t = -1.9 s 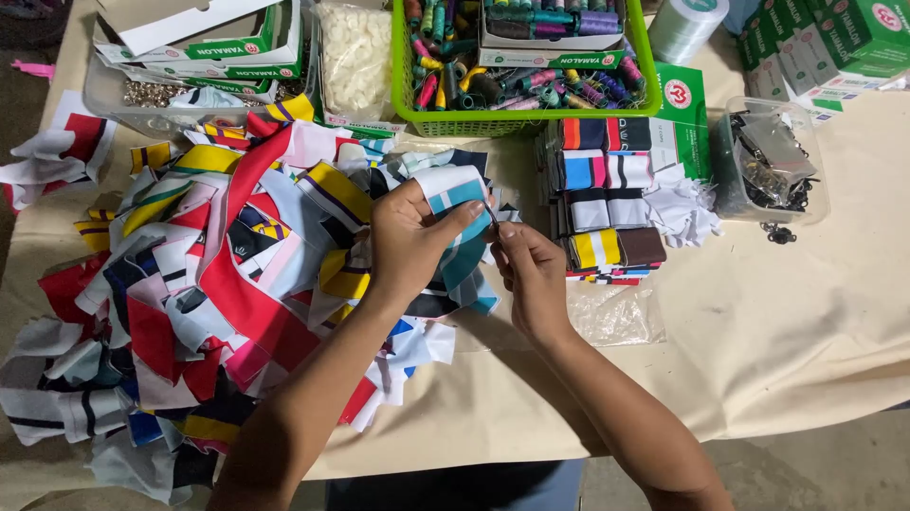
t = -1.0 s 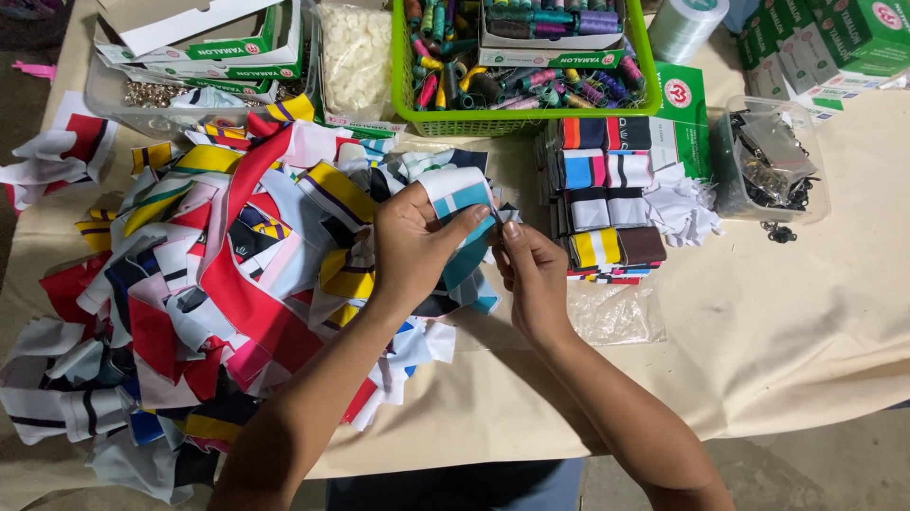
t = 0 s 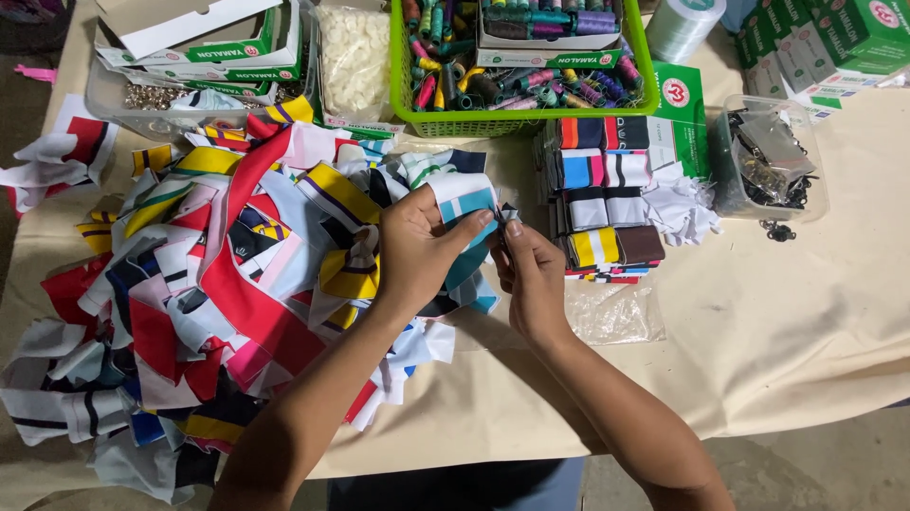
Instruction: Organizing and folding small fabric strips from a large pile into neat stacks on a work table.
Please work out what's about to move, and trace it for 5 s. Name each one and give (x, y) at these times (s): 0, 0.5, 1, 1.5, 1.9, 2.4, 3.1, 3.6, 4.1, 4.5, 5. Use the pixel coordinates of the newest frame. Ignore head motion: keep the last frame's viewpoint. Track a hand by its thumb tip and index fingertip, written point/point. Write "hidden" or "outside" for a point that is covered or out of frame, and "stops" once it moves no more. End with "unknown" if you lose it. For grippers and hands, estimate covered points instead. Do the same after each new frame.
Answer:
teal and white striped fabric strip: (469, 238) (473, 242) (477, 245) (480, 246) (481, 248) (482, 249) (479, 248) (482, 249) stops
left hand: (491, 210)/(479, 194) (495, 211)/(480, 201) (503, 212)/(486, 215) (512, 216)/(486, 225) (512, 217)/(484, 223) (508, 224)/(485, 218) (491, 213)/(484, 211) (501, 216)/(492, 204) (506, 222)/(504, 197) (492, 217)/(484, 223) (498, 221)/(496, 214)

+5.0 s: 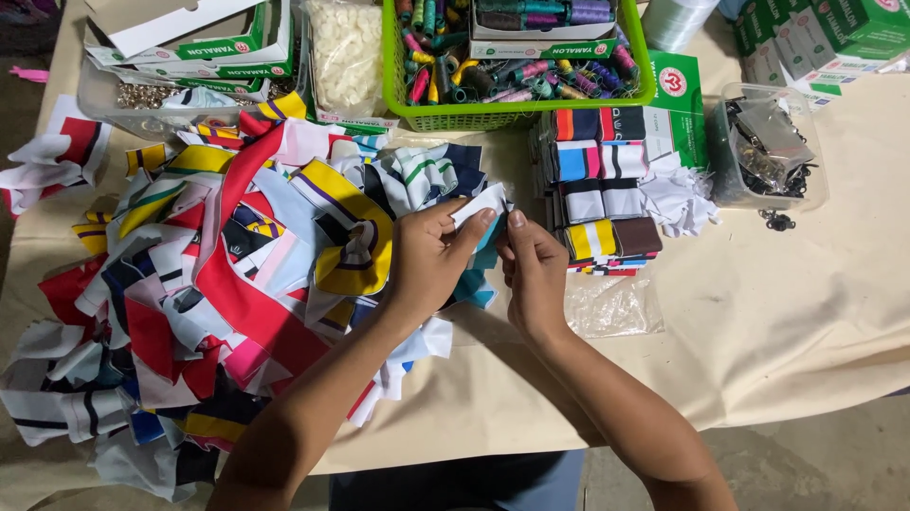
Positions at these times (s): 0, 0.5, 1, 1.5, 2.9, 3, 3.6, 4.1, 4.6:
teal and white striped fabric strip: (482, 247) (485, 251) (474, 241) (480, 246) (487, 255) (489, 255) (326, 247) (423, 271) (428, 270)
small black thread snips: (508, 213) (510, 215) (509, 225) (507, 219) (513, 225) (513, 225) (499, 230) (489, 238) (716, 114)
left hand: (491, 215)/(490, 208) (501, 215)/(502, 203) (478, 204)/(478, 197) (490, 206)/(492, 193) (505, 219)/(504, 210) (507, 219)/(504, 213) (213, 108)/(238, 114) (413, 195)/(422, 177) (419, 188)/(421, 174)
right hand: (517, 213)/(496, 246) (518, 210)/(498, 244) (523, 214)/(493, 246) (519, 213)/(494, 247) (525, 214)/(504, 249) (521, 216)/(502, 249) (479, 229)/(479, 231) (486, 245)/(478, 223) (691, 111)/(660, 104)

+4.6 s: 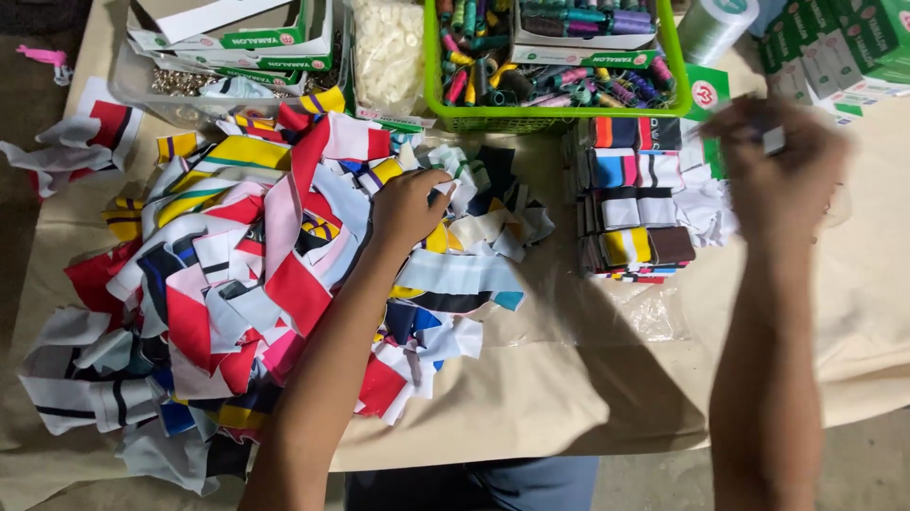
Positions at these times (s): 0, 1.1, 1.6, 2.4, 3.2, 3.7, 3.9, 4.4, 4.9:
teal and white striped fabric strip: (452, 273) (465, 281) (479, 281) (482, 268) (455, 255) (469, 240) (526, 209) (540, 242) (451, 315)
small black thread snips: (765, 133) hidden hidden (727, 285) stops
left hand: (447, 190)/(450, 177) (473, 233)/(462, 221) (472, 220)/(483, 211) (469, 284)/(466, 289) (459, 206)/(460, 226) (424, 192)/(429, 222) (411, 191)/(420, 217) (536, 299)/(511, 314) (442, 205)/(449, 184)
right hand: (737, 129)/(706, 120) (749, 189)/(745, 219) (678, 233)/(703, 215) (499, 205)/(490, 208) (501, 219)/(484, 213) (502, 280)/(489, 304) (570, 239)/(545, 211) (552, 200)/(532, 159) (463, 378)/(438, 398)

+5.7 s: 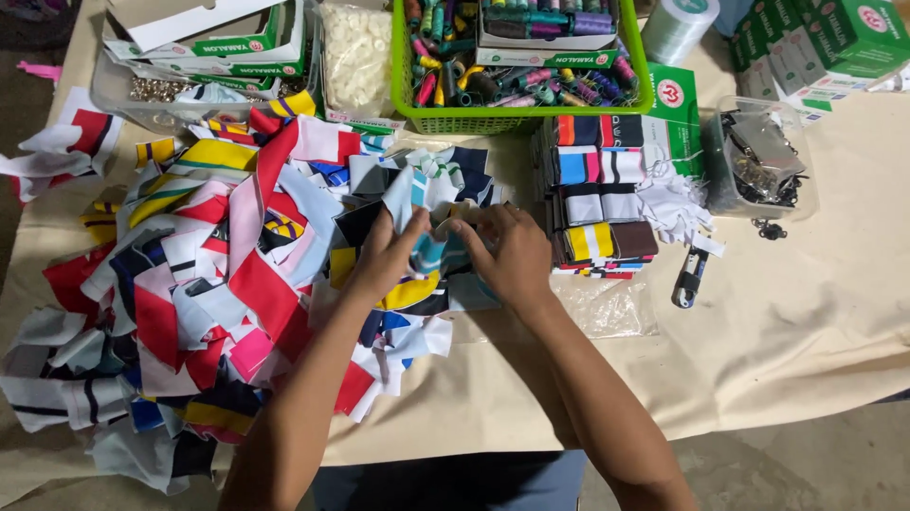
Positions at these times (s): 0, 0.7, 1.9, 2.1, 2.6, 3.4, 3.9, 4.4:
teal and white striped fabric strip: (427, 244) (461, 259) (459, 269) (455, 282) (456, 274) (463, 279) (453, 275) (437, 265)
small black thread snips: (690, 277) (690, 277) (690, 277) (690, 277) (690, 277) (690, 277) (703, 266) (548, 233)
left hand: (426, 216)/(423, 214) (491, 288)/(467, 230) (483, 274)/(465, 188) (473, 242)/(465, 239) (462, 246)/(450, 255) (460, 244)/(454, 219) (447, 231)/(441, 241) (436, 226)/(420, 194)
right hand: (449, 230)/(476, 228) (459, 228)/(453, 248) (477, 236)/(469, 244) (476, 242)/(466, 249) (470, 233)/(457, 235) (768, 253)/(752, 251) (695, 279)/(705, 291) (550, 234)/(545, 214)

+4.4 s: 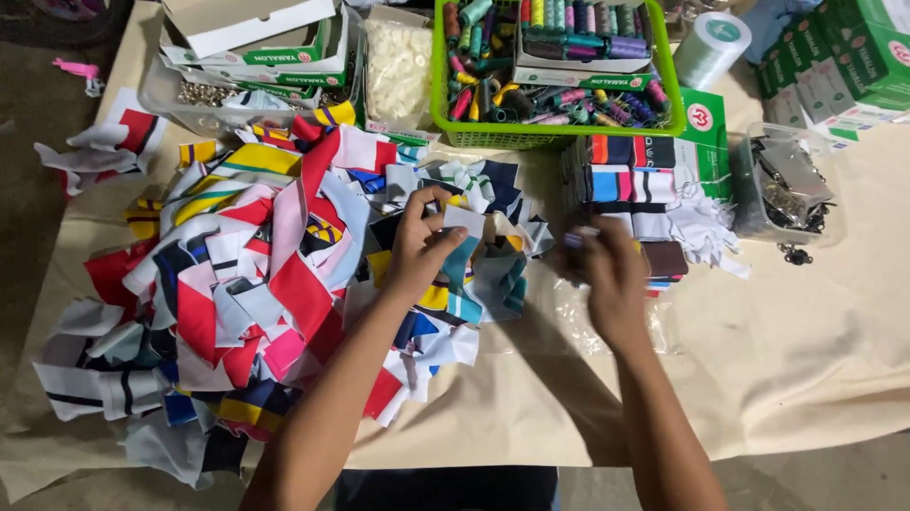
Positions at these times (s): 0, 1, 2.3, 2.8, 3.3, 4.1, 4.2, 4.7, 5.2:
small black thread snips: (576, 241) (514, 233) (516, 239) (504, 244) stops
left hand: (467, 231)/(452, 200) (467, 233)/(464, 200) (461, 224)/(471, 215) (478, 238)/(481, 216) (483, 250)/(490, 222) (488, 252)/(497, 220) (489, 252)/(497, 219) (481, 249)/(489, 215) (480, 249)/(488, 214)
right hand: (579, 243)/(573, 224) (523, 229)/(514, 254) (535, 224)/(516, 264) (507, 237)/(508, 270) (510, 246)/(507, 275) (510, 254)/(502, 270) stops

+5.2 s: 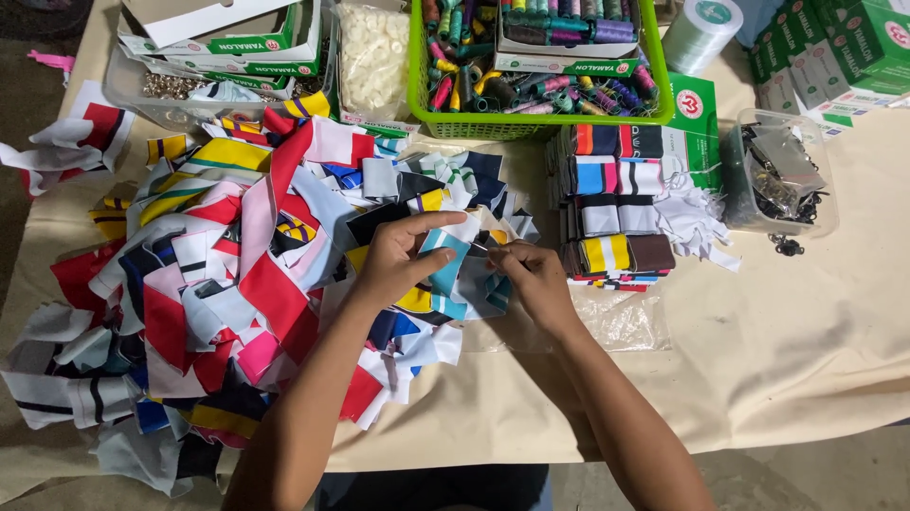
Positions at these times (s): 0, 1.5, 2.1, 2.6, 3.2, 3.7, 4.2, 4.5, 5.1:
left hand: (457, 249)/(466, 212) (464, 259)/(474, 220) (466, 260)/(477, 219) (468, 261)/(481, 218) (471, 263)/(483, 220) (471, 261)/(483, 214) stops

